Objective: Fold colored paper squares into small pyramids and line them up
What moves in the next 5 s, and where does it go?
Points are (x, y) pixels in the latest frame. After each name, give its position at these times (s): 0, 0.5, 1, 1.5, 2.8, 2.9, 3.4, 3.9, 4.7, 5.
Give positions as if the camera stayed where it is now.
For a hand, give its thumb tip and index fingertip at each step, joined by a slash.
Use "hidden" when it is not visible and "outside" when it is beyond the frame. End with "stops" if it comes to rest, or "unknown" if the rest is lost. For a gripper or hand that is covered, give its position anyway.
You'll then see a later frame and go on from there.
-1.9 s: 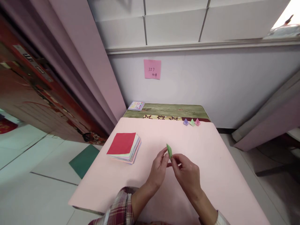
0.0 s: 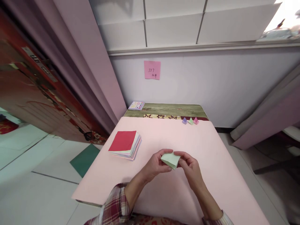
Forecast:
light green folded paper: (171, 160) (168, 170) (168, 173) (168, 174) (168, 165) (167, 162) (168, 163) (171, 163) (170, 172) (171, 173)
left hand: (173, 171)/(173, 152) (168, 176)/(169, 163) (168, 178)/(169, 167) (166, 174)/(168, 166) (170, 160)/(168, 160) (167, 157)/(166, 158) (168, 160)/(168, 159) (172, 162)/(167, 158) (171, 165)/(170, 167) (171, 163)/(172, 166)
right hand: (178, 159)/(175, 155) (176, 172)/(172, 163) (175, 172)/(172, 167) (173, 178)/(171, 168) (172, 159)/(173, 155) (171, 160)/(172, 156) (172, 164)/(171, 162) (179, 160)/(175, 162) (170, 168)/(173, 171) (170, 167)/(172, 170)

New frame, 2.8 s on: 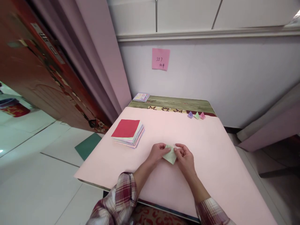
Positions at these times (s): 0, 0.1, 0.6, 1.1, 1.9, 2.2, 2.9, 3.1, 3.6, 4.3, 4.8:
light green folded paper: (170, 154) (169, 151) (171, 152) (173, 152) (172, 161) (173, 162) (180, 149) (180, 149) (177, 150) (175, 151) (174, 151)
left hand: (172, 149)/(170, 150) (170, 147)/(168, 148) (171, 149)/(171, 148) (175, 151)/(170, 148) (173, 155)/(173, 157) (174, 153)/(174, 156) (177, 153)/(177, 153) (177, 153)/(177, 152) (177, 152)/(175, 148) (177, 153)/(171, 153) (176, 153)/(172, 155)
right hand: (175, 149)/(176, 146) (174, 150)/(175, 146) (175, 153)/(174, 152) (182, 150)/(178, 153) (173, 157)/(175, 161) (172, 156)/(174, 160) (184, 149)/(184, 150) (183, 150)/(184, 151) (181, 152)/(182, 154) (179, 153)/(178, 155) (178, 154)/(178, 154)

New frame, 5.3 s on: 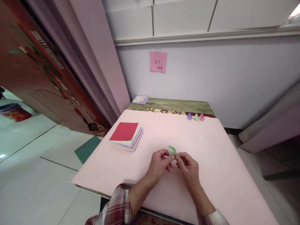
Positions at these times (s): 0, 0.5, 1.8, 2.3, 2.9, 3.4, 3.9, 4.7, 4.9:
light green folded paper: (172, 152) (173, 157) (171, 165) (171, 164) (171, 165) (171, 165) (170, 161) (171, 156) (170, 158)
left hand: (176, 157)/(175, 157) (175, 157)/(173, 160) (170, 168)/(172, 165) (170, 163)/(172, 166) (171, 164)/(172, 168) (170, 162)/(171, 166) (171, 162)/(168, 162) (172, 158)/(170, 152) (171, 156)/(170, 159)
right hand: (176, 157)/(176, 157) (174, 164)/(176, 166) (175, 162)/(176, 166) (174, 160)/(173, 166) (173, 164)/(170, 170) (173, 162)/(170, 168) (172, 162)/(171, 158) (176, 157)/(173, 166) (174, 158)/(172, 155)

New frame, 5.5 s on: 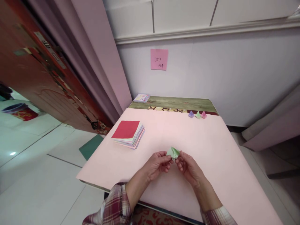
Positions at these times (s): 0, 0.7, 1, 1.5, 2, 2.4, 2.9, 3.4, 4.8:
light green folded paper: (173, 153) (175, 153) (175, 152) (172, 156) (171, 156) (171, 155) (170, 155) (166, 129) (170, 121)
left hand: (172, 157)/(171, 157) (173, 156)/(171, 159) (171, 156)/(170, 158) (172, 159)/(172, 159) (173, 158)/(170, 154) (173, 158)/(169, 159) (171, 152)/(168, 153) (167, 123)/(164, 125) (171, 121)/(169, 120)
right hand: (180, 152)/(177, 156) (176, 158)/(174, 158) (181, 154)/(176, 158) (176, 156)/(175, 159) (174, 158)/(175, 151) (173, 157)/(173, 159) (172, 156)/(174, 158) (181, 140)/(180, 141) (173, 123)/(173, 123)

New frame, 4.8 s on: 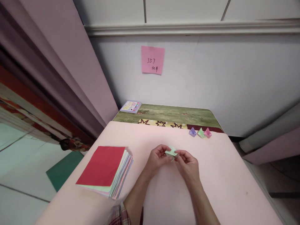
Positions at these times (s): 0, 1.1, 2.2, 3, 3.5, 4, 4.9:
left hand: (173, 158)/(170, 152) (171, 153)/(172, 150) (166, 149)/(164, 150) (168, 150)/(166, 151) (168, 150)/(167, 150) (169, 149)/(169, 148) (169, 149)/(167, 150)

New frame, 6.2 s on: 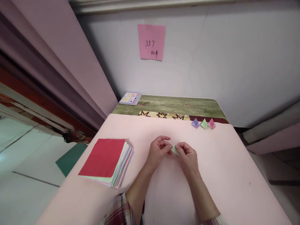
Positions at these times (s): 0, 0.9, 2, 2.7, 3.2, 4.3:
light green folded paper: (174, 150) (176, 144) (172, 146) outside outside outside
left hand: (173, 145)/(170, 140) (171, 142)/(170, 144) (175, 149)/(170, 148) outside outside outside
right hand: (176, 146)/(176, 149) (181, 143)/(179, 144) (178, 146)/(177, 147) outside outside outside

